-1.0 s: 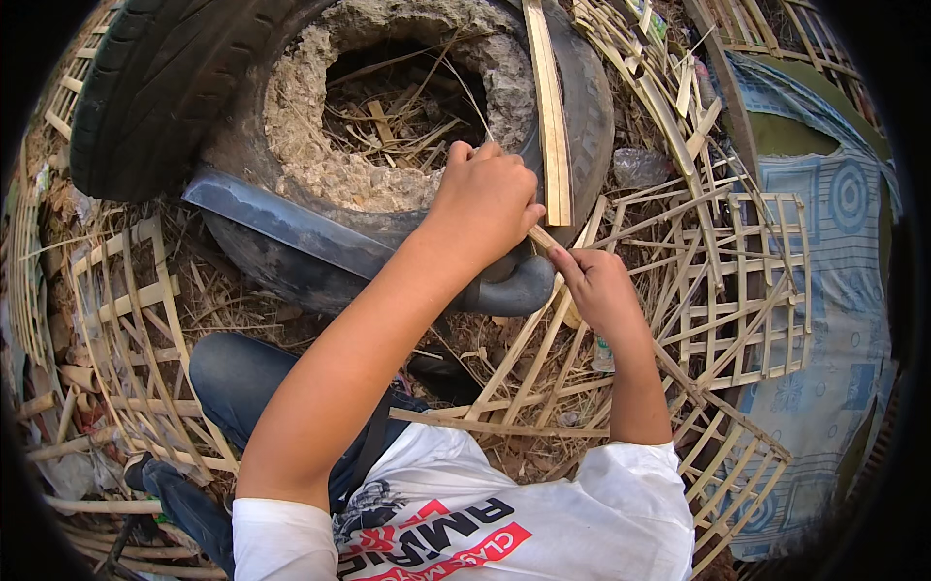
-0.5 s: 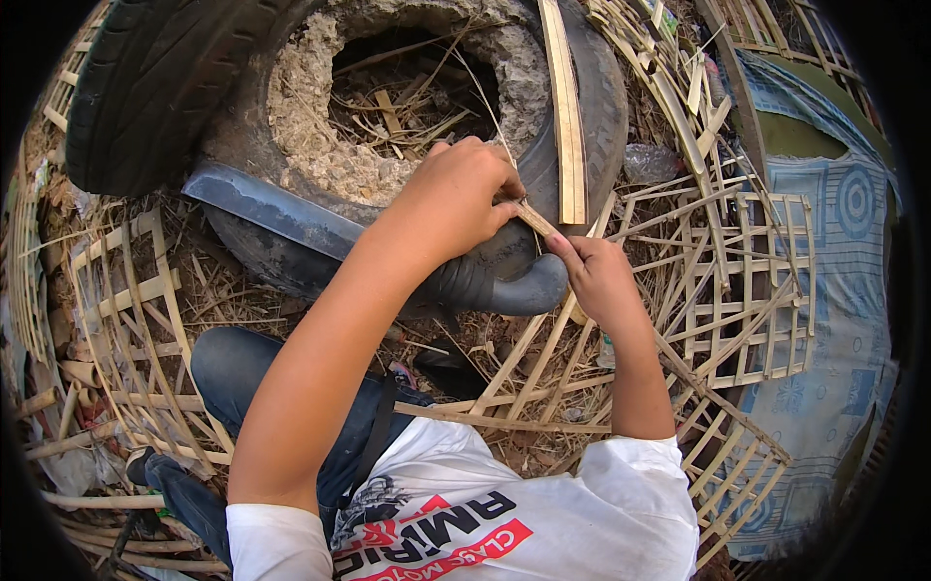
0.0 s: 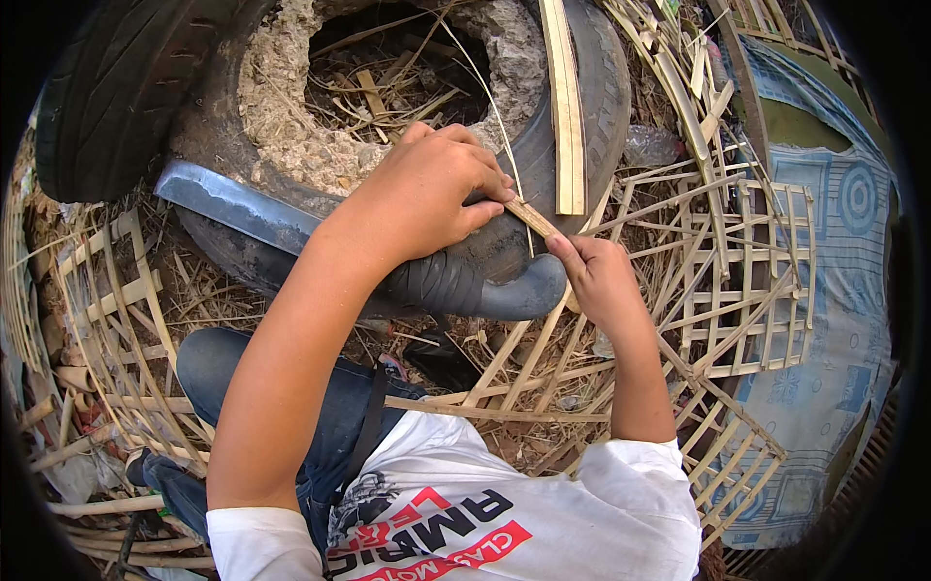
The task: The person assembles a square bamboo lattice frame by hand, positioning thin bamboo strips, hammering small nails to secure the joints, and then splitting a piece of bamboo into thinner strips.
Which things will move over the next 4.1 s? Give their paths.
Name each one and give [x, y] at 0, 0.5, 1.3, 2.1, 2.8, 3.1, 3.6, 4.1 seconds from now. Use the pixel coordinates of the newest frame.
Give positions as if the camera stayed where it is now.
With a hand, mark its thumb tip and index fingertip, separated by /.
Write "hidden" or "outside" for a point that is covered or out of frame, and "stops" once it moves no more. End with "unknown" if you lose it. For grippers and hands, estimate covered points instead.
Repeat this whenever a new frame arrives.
long flat bamboo strip: [541, 225] [547, 223] [558, 221] [581, 345] [559, 452] [524, 463] [483, 457] [490, 421]
left hand: [494, 209]/[500, 193] [535, 204]/[524, 192] [555, 200]/[537, 192] [577, 328]/[538, 312] [501, 475]/[525, 465] [469, 503]/[470, 498] [466, 506]/[417, 484] [482, 456]/[487, 433]
right hand: [547, 236]/[568, 268] [553, 232]/[579, 268] [564, 229]/[581, 258] [595, 357]/[614, 368] [554, 442]/[585, 433] [544, 451]/[582, 447] [512, 452]/[564, 453] [497, 437]/[531, 433]

